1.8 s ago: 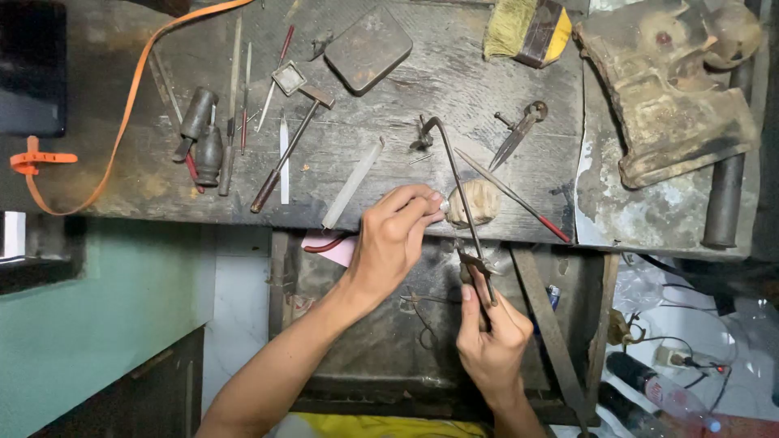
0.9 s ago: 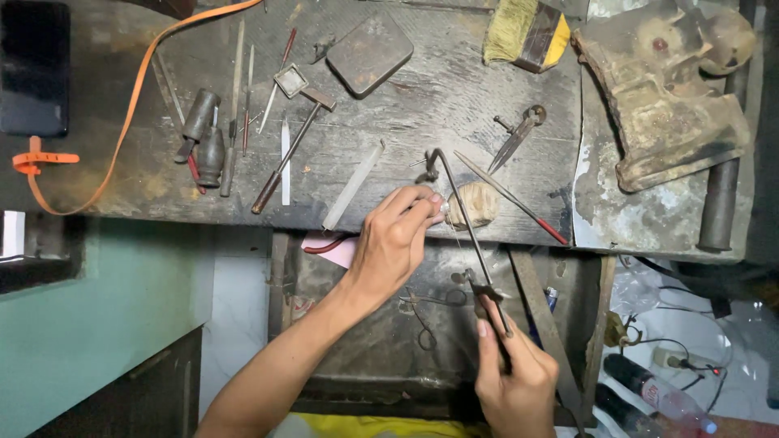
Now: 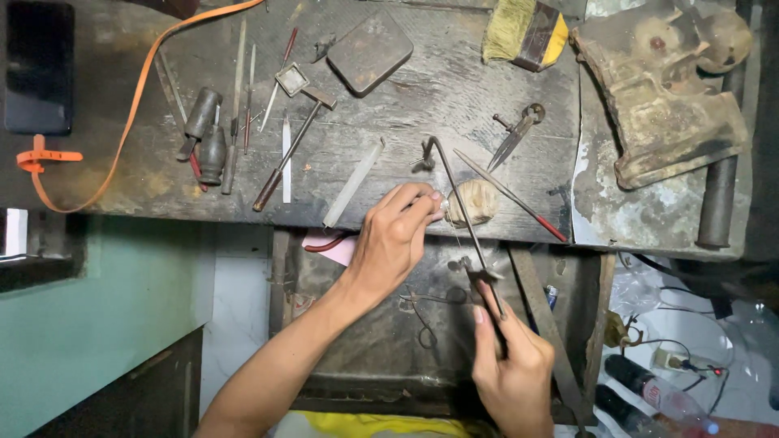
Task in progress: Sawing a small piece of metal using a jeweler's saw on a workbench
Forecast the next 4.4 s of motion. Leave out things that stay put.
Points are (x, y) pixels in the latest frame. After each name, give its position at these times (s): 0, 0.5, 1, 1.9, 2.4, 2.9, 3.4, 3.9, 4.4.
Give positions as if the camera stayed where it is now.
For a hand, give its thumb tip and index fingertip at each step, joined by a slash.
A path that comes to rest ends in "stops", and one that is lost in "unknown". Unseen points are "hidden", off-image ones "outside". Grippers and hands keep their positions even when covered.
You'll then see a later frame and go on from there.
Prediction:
jeweler's saw: (466, 217) (466, 203) (468, 201) (468, 223) (478, 215) (467, 206) (472, 223) (465, 196) (471, 216)
right hand: (478, 316)/(482, 285) (475, 298)/(477, 268) (472, 292)/(477, 266) (482, 318)/(484, 289) (485, 318)/(490, 292) (472, 298)/(478, 271) (479, 318)/(483, 287) (468, 288)/(473, 260) (472, 306)/(476, 280)

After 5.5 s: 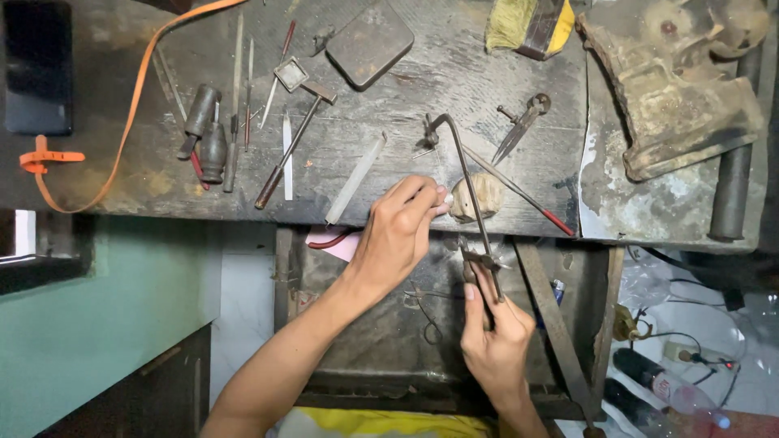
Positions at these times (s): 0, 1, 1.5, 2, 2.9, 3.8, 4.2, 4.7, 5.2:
jeweler's saw: (472, 197) (471, 198) (470, 202) (486, 218) (471, 210) (494, 222) (476, 211) (478, 225) (471, 196)
right hand: (471, 291)/(475, 265) (472, 289)/(477, 265) (472, 293)/(475, 267) (484, 312)/(489, 286) (478, 300)/(483, 276) (492, 317)/(499, 292) (480, 302)/(485, 278) (487, 320)/(490, 291) (474, 292)/(478, 264)

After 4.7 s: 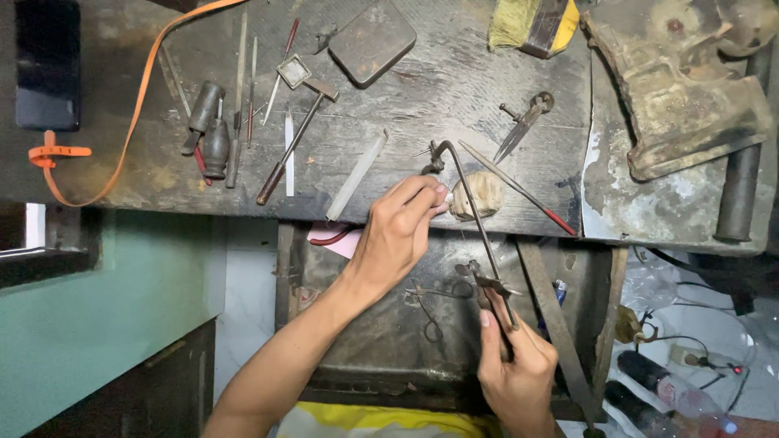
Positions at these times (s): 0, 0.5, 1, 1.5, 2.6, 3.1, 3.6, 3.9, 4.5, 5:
jeweler's saw: (478, 223) (472, 193) (484, 210) (473, 208) (480, 223) (476, 214) (481, 229) (516, 232) (511, 227) (498, 209)
left hand: (433, 200)/(437, 204) (433, 200)/(438, 204) (442, 202)/(444, 198) (435, 200)/(434, 206) (434, 198)/(435, 208) (436, 198)/(436, 208) (437, 201)/(438, 205) (438, 205)/(451, 185) (467, 213)/(453, 196) (450, 211)/(451, 199)
right hand: (486, 318)/(490, 289) (474, 289)/(478, 262) (482, 307)/(489, 282) (477, 302)/(483, 278) (482, 312)/(486, 288) (470, 300)/(475, 278) (477, 311)/(484, 296) (489, 312)/(499, 300) (489, 310)/(497, 295) (475, 299)/(483, 278)

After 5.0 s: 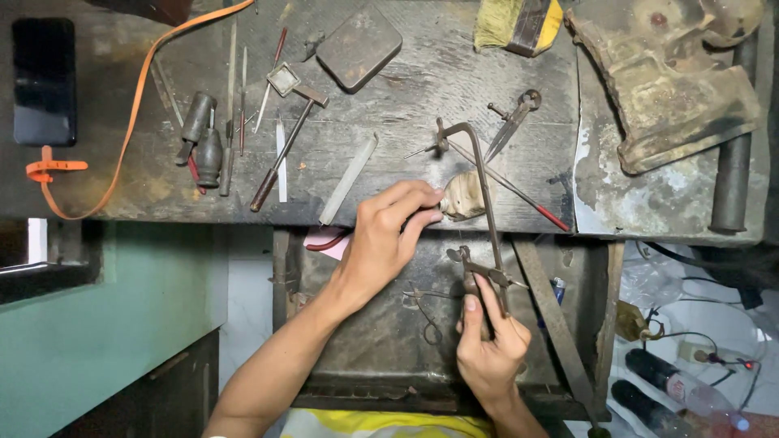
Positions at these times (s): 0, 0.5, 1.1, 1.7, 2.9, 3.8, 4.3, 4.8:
jeweler's saw: (489, 208) (479, 196) (482, 209) (486, 213) (475, 199) (482, 205) (486, 198) (473, 194)
right hand: (470, 299)/(477, 277) (459, 290)/(467, 266) (450, 304)/(461, 277) (456, 314)/(465, 284) (465, 295)/(473, 268) (446, 307)/(459, 275) (466, 298)/(475, 272) (462, 291)/(469, 264)

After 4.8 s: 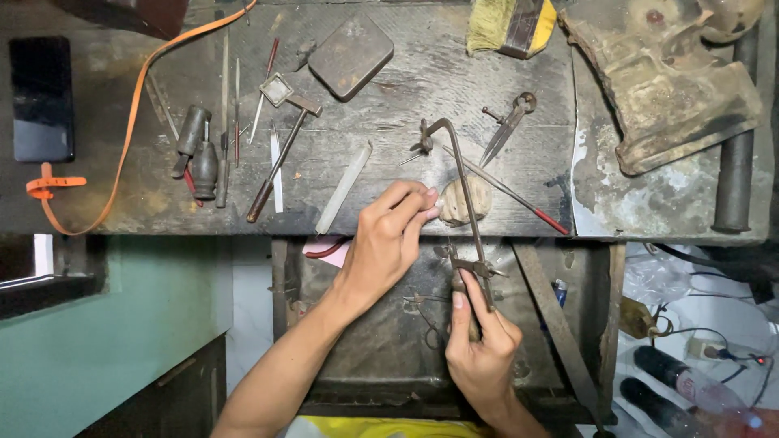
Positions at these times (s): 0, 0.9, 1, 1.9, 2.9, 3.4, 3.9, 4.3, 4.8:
jeweler's saw: (469, 201) (474, 213) (467, 188) (467, 203) (459, 187) (472, 221) (485, 208) (465, 199) (470, 215)
right hand: (459, 299)/(466, 271) (468, 315)/(474, 284) (459, 289)/(464, 258) (463, 301)/(469, 274) (460, 288)/(463, 256) (475, 322)/(479, 291) (476, 311)/(482, 285) (466, 299)/(472, 271) (468, 312)/(473, 284)

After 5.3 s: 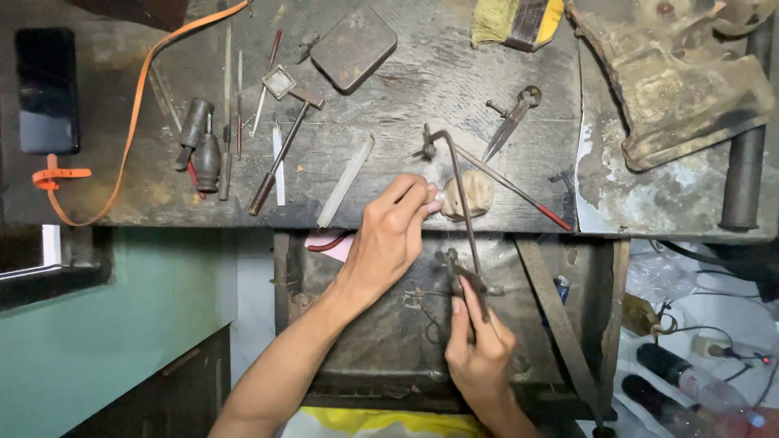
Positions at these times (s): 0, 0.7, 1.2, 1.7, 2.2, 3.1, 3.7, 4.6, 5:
jeweler's saw: (466, 212) (470, 200) (466, 192) (482, 226) (566, 209) (572, 204) (551, 204) (543, 211) (552, 218)
left hand: (427, 199)/(428, 207) (429, 199)/(429, 205) (424, 197)/(426, 207) (428, 199)/(425, 206) (435, 208)/(430, 187) (439, 248)/(435, 236) (436, 291)/(475, 281) (451, 303)/(471, 289) (450, 303)/(465, 284)
right hand: (457, 305)/(463, 280) (463, 299)/(470, 273) (457, 294)/(464, 265) (465, 327)/(474, 301) (501, 296)/(514, 281) (502, 293)/(516, 276) (492, 293)/(506, 279) (487, 299)/(505, 287) (490, 298)/(511, 289)

